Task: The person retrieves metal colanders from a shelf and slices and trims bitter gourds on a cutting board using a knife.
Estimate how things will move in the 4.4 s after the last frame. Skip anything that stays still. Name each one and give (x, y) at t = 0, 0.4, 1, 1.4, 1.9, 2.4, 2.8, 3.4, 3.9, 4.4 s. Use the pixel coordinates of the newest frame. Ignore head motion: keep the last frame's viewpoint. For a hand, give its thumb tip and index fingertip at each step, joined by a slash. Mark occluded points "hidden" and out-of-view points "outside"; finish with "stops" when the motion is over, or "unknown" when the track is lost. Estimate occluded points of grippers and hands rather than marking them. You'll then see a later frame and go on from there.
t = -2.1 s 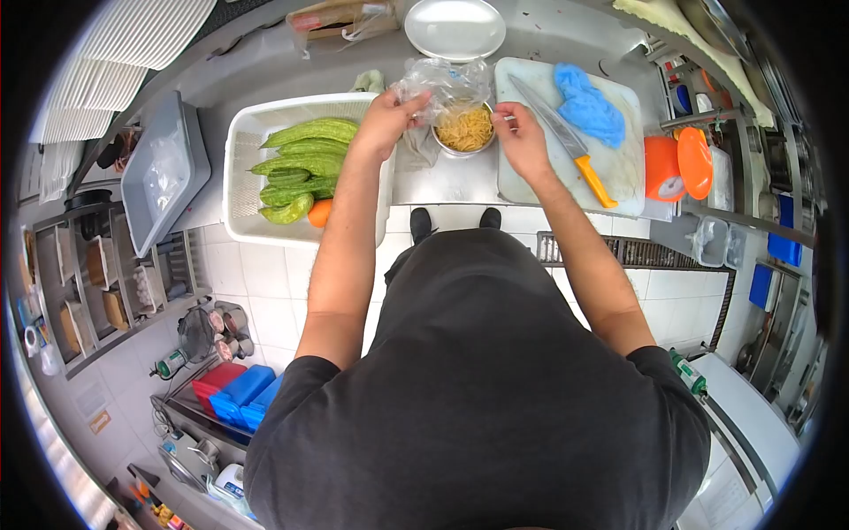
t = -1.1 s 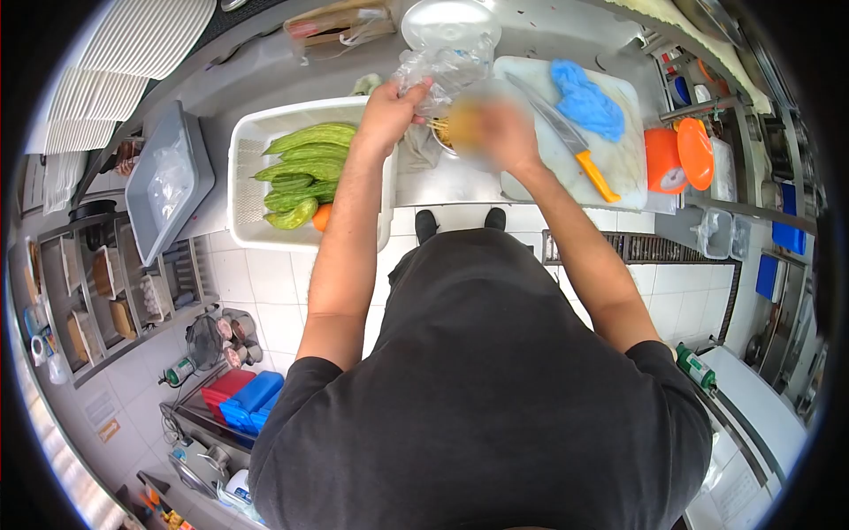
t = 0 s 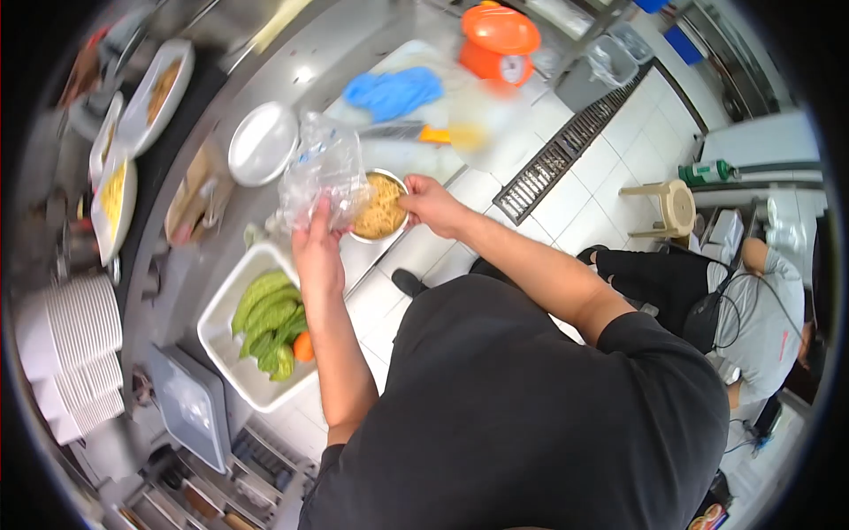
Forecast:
steel bowl of shredded ginger: (377, 207) (566, 181) (651, 151) (657, 105) (652, 104) (630, 120) (630, 119) (646, 110) (675, 102) (696, 109)
small clear plastic bag: (322, 172) (494, 124) (589, 87) (592, 72) (604, 55) (608, 62) stops
large translucent plastic bag: hidden (543, 44) (543, 44) (543, 44) (543, 44) (543, 44) (543, 44) (519, 114) (557, 77) (595, 77)
left hand: (324, 201)/(323, 187) (534, 132)/(529, 125) (613, 88)/(608, 92) (612, 68)/(606, 71) (625, 60)/(615, 61) (593, 69)/(591, 69) (534, 29)/(518, 12) (545, 138)/(539, 144) (562, 82)/(553, 81) (603, 78)/(594, 80)
right hand: (397, 202)/(405, 199) (583, 190)/(587, 191) (658, 162)/(663, 167) (666, 114)/(670, 117) (662, 110)/(668, 111) (640, 126)/(643, 124) (639, 122)/(642, 122) (655, 115)/(655, 111) (683, 111)/(685, 110) (703, 120)/(706, 123)

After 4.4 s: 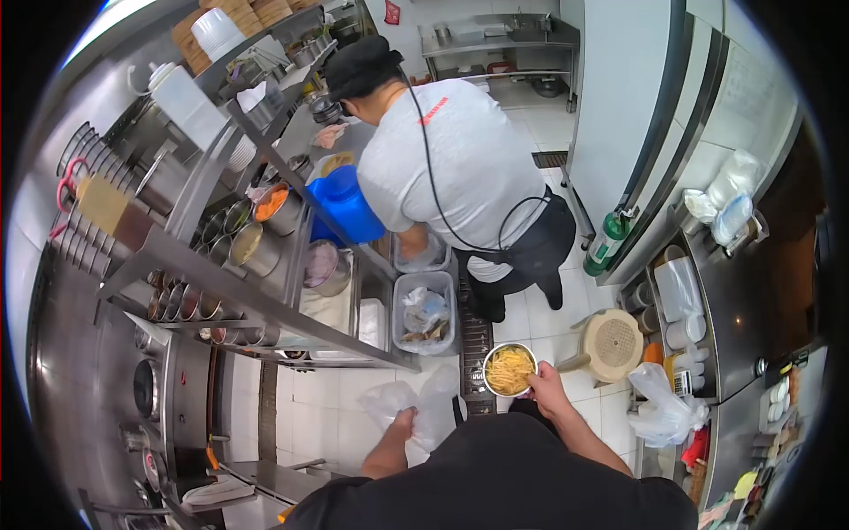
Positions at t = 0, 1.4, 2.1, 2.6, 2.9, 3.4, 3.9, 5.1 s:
steel bowl of shredded ginger: (509, 370) (515, 299) (549, 293) (536, 241) (522, 194) (521, 143) (480, 122) (487, 143)
large translucent plastic bag: (414, 404) (438, 349) (409, 298) (409, 297) (424, 265) (453, 187) (430, 338) (425, 327)
left hand: (418, 408)/(416, 408) (438, 378)/(429, 379) (410, 318)/(406, 314) (430, 299)/(423, 301) (440, 250)/(438, 253) (458, 178)/(458, 183) (450, 332)/(450, 340) (430, 290)/(433, 295)
right hand: (527, 377)/(534, 376) (532, 301)/(533, 297) (565, 295)/(567, 292) (551, 242)/(550, 236) (535, 195)/(533, 191) (531, 147)/(532, 145) (488, 118)/(485, 118) (496, 140)/(496, 138)

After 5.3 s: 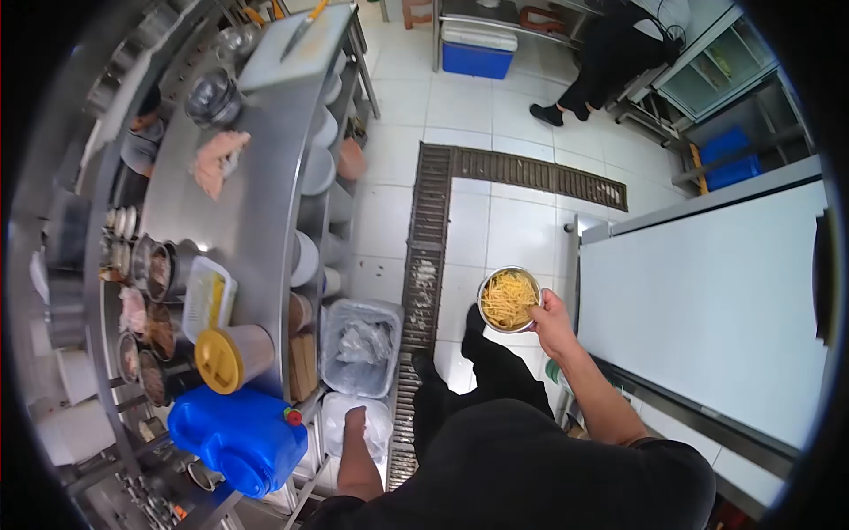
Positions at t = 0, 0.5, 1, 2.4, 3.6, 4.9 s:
steel bowl of shredded ginger: (509, 299) (549, 211) (546, 184) outside hidden outside
left hand: (366, 405)/(366, 406) (408, 334)/(404, 332) (404, 301)/(405, 303) (456, 499)/(458, 496) outside outside
right hand: (529, 310)/(528, 302) (568, 223)/(578, 223) (564, 193)/(573, 192) outside outside outside

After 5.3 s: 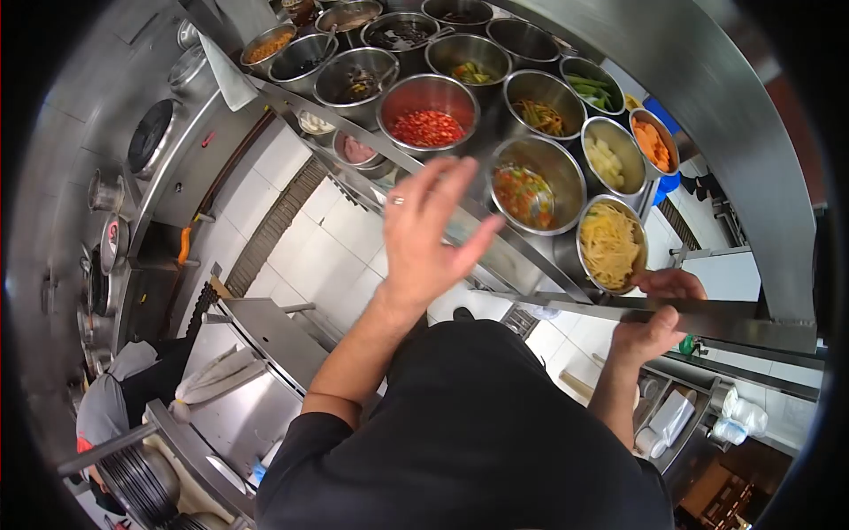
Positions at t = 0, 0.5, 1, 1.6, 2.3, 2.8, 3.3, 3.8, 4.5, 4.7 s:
steel bowl of chopped red chilies: (427, 115) (433, 124) (415, 118) (324, 156) (433, 100) (446, 124) stops
dark, nearly empty steel bowl: (524, 40) (524, 40) (524, 40) (524, 40) (524, 40) (522, 37) (525, 37) (534, 51) (580, 94) (580, 94)
left hand: (488, 218)/(479, 169) (419, 180)/(420, 157) (407, 176)/(406, 157) (342, 206)/(325, 201) (434, 150)/(425, 131) (402, 209)/(386, 174) (365, 300)/(342, 281) (429, 277)/(409, 243) (475, 348)/(452, 320) (471, 369)/(444, 344)
right hand: (670, 314)/(678, 270) (674, 318)/(681, 272) (670, 320)/(680, 273) (668, 317)/(679, 271) (739, 232)/(718, 202) (571, 19)/(569, 14) (557, 8)/(554, 3) (561, 16)/(555, 9) (754, 309)/(728, 275) (754, 331)/(715, 287)

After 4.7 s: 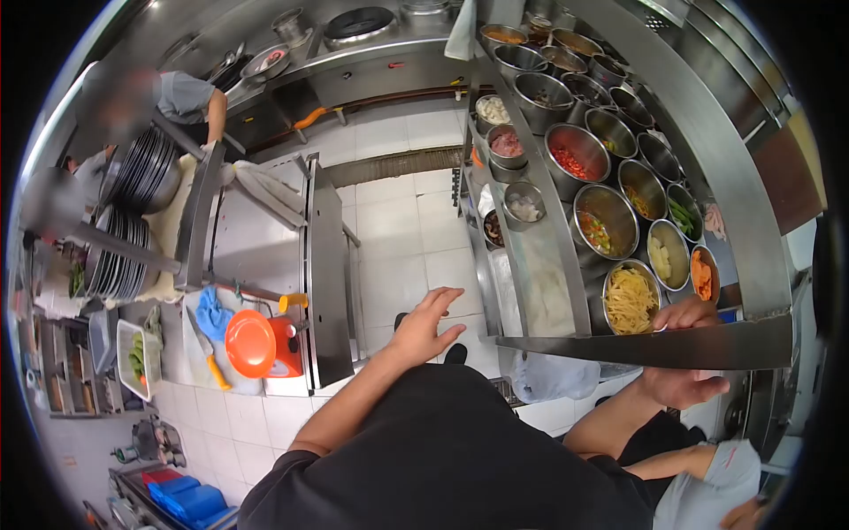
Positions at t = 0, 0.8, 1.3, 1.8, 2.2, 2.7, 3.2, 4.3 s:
steel bowl of dark condiment with spoon: (543, 94) (541, 92) (541, 92) (520, 77) (497, 62) (258, 361) (178, 384) hidden
left hand: (461, 328)/(461, 291) (311, 369)/(303, 336) (240, 366)/(228, 338) (258, 336)/(249, 313) (253, 362)/(248, 349) (223, 375)/(209, 376) (209, 380)/(204, 373) (305, 466)/(307, 471)
right hand: (724, 395)/(702, 322) (588, 394)/(615, 387) (517, 109)/(536, 101) (539, 91)/(544, 94) (475, 98)/(481, 95) (261, 388)/(260, 384) (187, 413)/(186, 409) (549, 103)/(562, 111)

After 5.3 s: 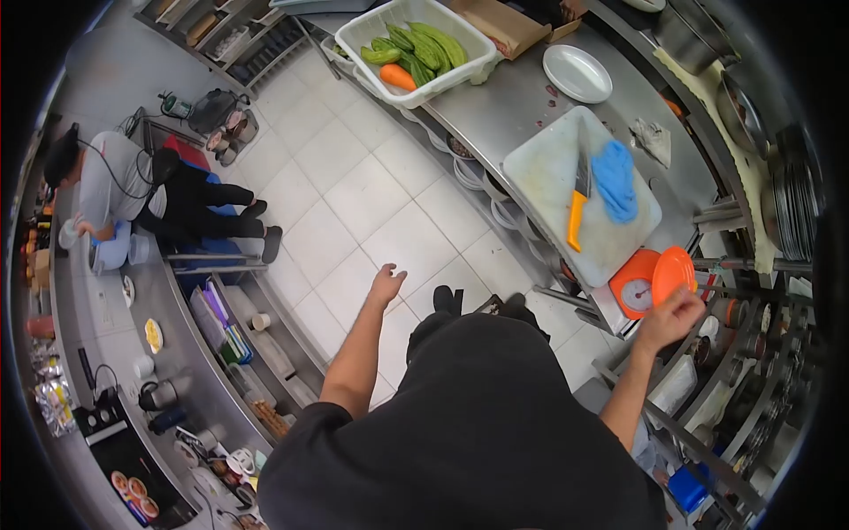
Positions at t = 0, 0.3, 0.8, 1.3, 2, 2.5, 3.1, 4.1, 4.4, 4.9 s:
knife with orange handle: (581, 183) (581, 183) (581, 183) (586, 172) (611, 238) (600, 265) (600, 256) (614, 216) hidden hidden
blue cloth: (614, 180) (614, 180) (614, 180) (614, 180) (614, 180) (622, 185) (552, 148) (581, 184) hidden hidden
green bitter gourd: (379, 56) (379, 56) (379, 56) (395, 57) (528, 86) (501, 102) (501, 102) (501, 102) hidden hidden
left hand: (406, 272)/(393, 266) (389, 214)/(379, 209) (388, 61)/(385, 40) (391, 51)/(399, 38) (534, 92)/(529, 79) (616, 190)/(632, 155) (537, 151)/(545, 132) (591, 241)/(593, 217) (582, 374)/(574, 363) (624, 485)/(624, 477)
right hand: (683, 285)/(680, 296) (562, 183)/(573, 175) (587, 163)/(603, 159) (574, 198)/(598, 190) (576, 254)/(589, 259) (578, 295)/(588, 295) (577, 291)/(589, 288) (611, 437)/(618, 429) (613, 489)/(614, 485) (477, 515)/(477, 514)

